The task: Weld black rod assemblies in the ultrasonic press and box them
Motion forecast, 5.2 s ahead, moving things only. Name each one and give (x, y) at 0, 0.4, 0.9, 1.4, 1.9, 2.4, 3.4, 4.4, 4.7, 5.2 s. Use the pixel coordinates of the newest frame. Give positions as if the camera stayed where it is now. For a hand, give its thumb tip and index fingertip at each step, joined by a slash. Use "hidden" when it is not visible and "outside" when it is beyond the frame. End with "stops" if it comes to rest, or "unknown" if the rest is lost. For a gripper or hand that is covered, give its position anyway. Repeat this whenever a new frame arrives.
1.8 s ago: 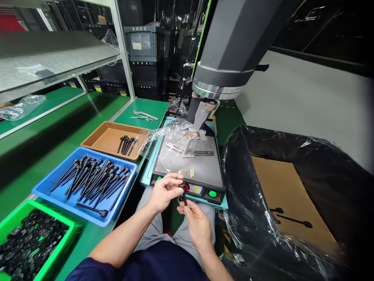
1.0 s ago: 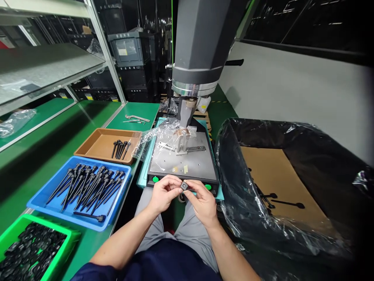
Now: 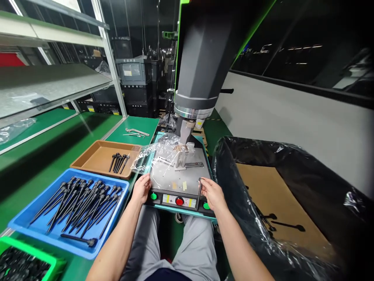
black plastic rod with round head: (199, 194) (191, 184) (186, 161) (185, 157) (183, 155) (180, 154) hidden (182, 153) stops
small black round cap: (192, 183) (190, 171) (188, 156) (186, 154) (185, 150) (183, 147) hidden (183, 148) stops
clear plastic film: (161, 155) (162, 155) (160, 155) (160, 154) (159, 154) (159, 154) (159, 154) (161, 152) (158, 152) (150, 146)
left hand: (150, 176)/(148, 174) (158, 180)/(160, 178) (159, 172)/(161, 169) (157, 168)/(160, 163) (161, 169)/(164, 167) (161, 171)/(163, 168) (156, 170)/(150, 163) (154, 174)/(153, 171) (146, 169)/(147, 167) (128, 154)/(121, 153)
right hand: (200, 180)/(201, 178) (191, 171)/(192, 172) (186, 158)/(187, 153) (185, 157)/(186, 153) unknown

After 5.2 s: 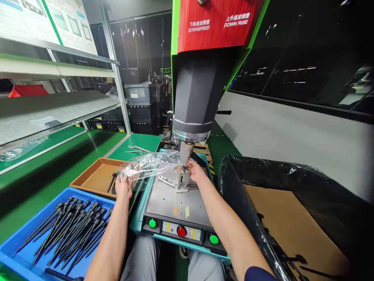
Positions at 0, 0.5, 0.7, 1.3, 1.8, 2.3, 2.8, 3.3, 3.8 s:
clear plastic film: (151, 165) (154, 166) (155, 167) (157, 167) (158, 168) (159, 168) (159, 170) (162, 169) (162, 169)
right hand: (186, 161)/(188, 163) (187, 163)/(188, 162) (188, 163)/(189, 162) (189, 163)/(190, 161) (188, 163)/(186, 165) (186, 166)/(185, 167) (199, 171)/(199, 172) (213, 234)/(225, 225) (214, 238)/(226, 227)

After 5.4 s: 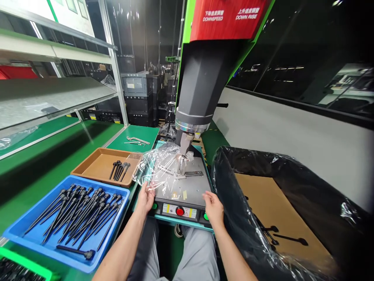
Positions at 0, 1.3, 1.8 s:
black plastic rod with round head: (182, 162) (190, 175) (187, 196)
right hand: (205, 195)/(205, 192) (192, 166)/(193, 166) (195, 183)/(193, 182)

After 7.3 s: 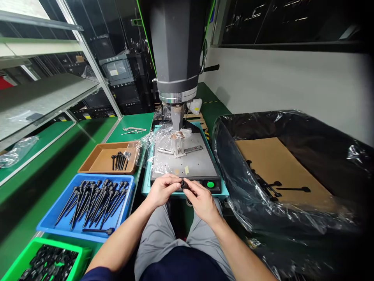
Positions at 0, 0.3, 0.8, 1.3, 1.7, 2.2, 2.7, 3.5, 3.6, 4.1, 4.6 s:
black plastic rod with round head: (185, 187) (185, 186) (184, 187) (184, 188) (187, 188) (203, 160) (182, 157) (179, 143) stops
small black round cap: (182, 183) (184, 184) (184, 184) (184, 185) (186, 184) (200, 151) (183, 147) (179, 134) (178, 134) (178, 134) hidden
left hand: (182, 185)/(183, 182) (182, 184)/(182, 181) (182, 184)/(182, 183) (183, 186)/(183, 186) (186, 192)/(185, 179) (184, 180)/(183, 174) (177, 167)/(177, 155) (174, 161)/(176, 151) (173, 161)/(176, 150) (174, 162)/(176, 152) (174, 163)/(177, 154)
right hand: (186, 189)/(182, 178) (184, 189)/(179, 179) (185, 190)/(180, 180) (185, 191)/(181, 181) (186, 187)/(183, 179) (197, 153)/(198, 148) (181, 149)/(182, 146) (177, 135)/(179, 133) stops

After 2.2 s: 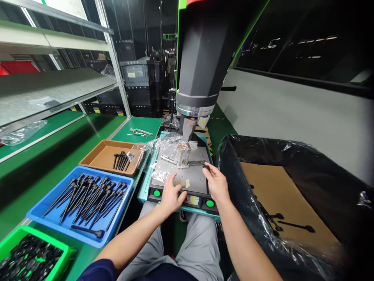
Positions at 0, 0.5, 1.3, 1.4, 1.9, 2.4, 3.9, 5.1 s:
black plastic rod with round head: (207, 176) (186, 168) (184, 153) stops
small black round cap: (206, 166) (188, 158) (186, 145) (185, 144) (185, 144) hidden (184, 147) (184, 147)
left hand: (185, 192)/(185, 187) (180, 178)/(181, 166) (177, 171)/(182, 161) (177, 171)/(182, 161) (177, 172)/(182, 162) (177, 173)/(181, 165) (178, 183)/(181, 181) (156, 192)/(151, 184)
right hand: (203, 168)/(204, 163) (187, 160)/(187, 157) (184, 146)/(186, 143) (183, 145)/(185, 143) (185, 144)/(184, 145) (182, 145)/(185, 144) (200, 145)/(197, 150) (210, 203)/(219, 192)

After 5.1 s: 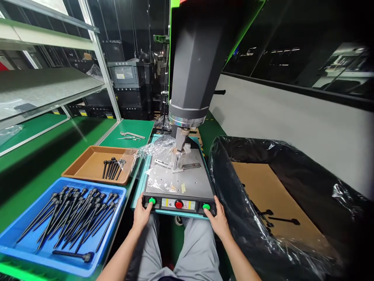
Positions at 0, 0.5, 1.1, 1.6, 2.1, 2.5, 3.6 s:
clear plastic film: (160, 155) (160, 155) (158, 156) (157, 162) (155, 162) (155, 164) (161, 159)
black plastic rod with round head: (178, 158) (178, 158) (178, 158) (178, 158) (178, 157) (187, 161) (175, 204)
small black round cap: (179, 153) (179, 153) (179, 153) (179, 153) (179, 150) (192, 155) (179, 199)
left hand: (151, 201)/(145, 192) (151, 200)/(145, 192) (149, 179)/(147, 180) (154, 181)/(155, 180) (158, 177)/(160, 175) (160, 179)/(161, 179) (177, 213)/(180, 211)
right hand: (207, 208)/(214, 195) (206, 207)/(215, 196) (210, 191)/(209, 188) (183, 165)/(181, 163) (178, 150)/(179, 148) (189, 155)/(190, 155) (178, 205)/(175, 192)

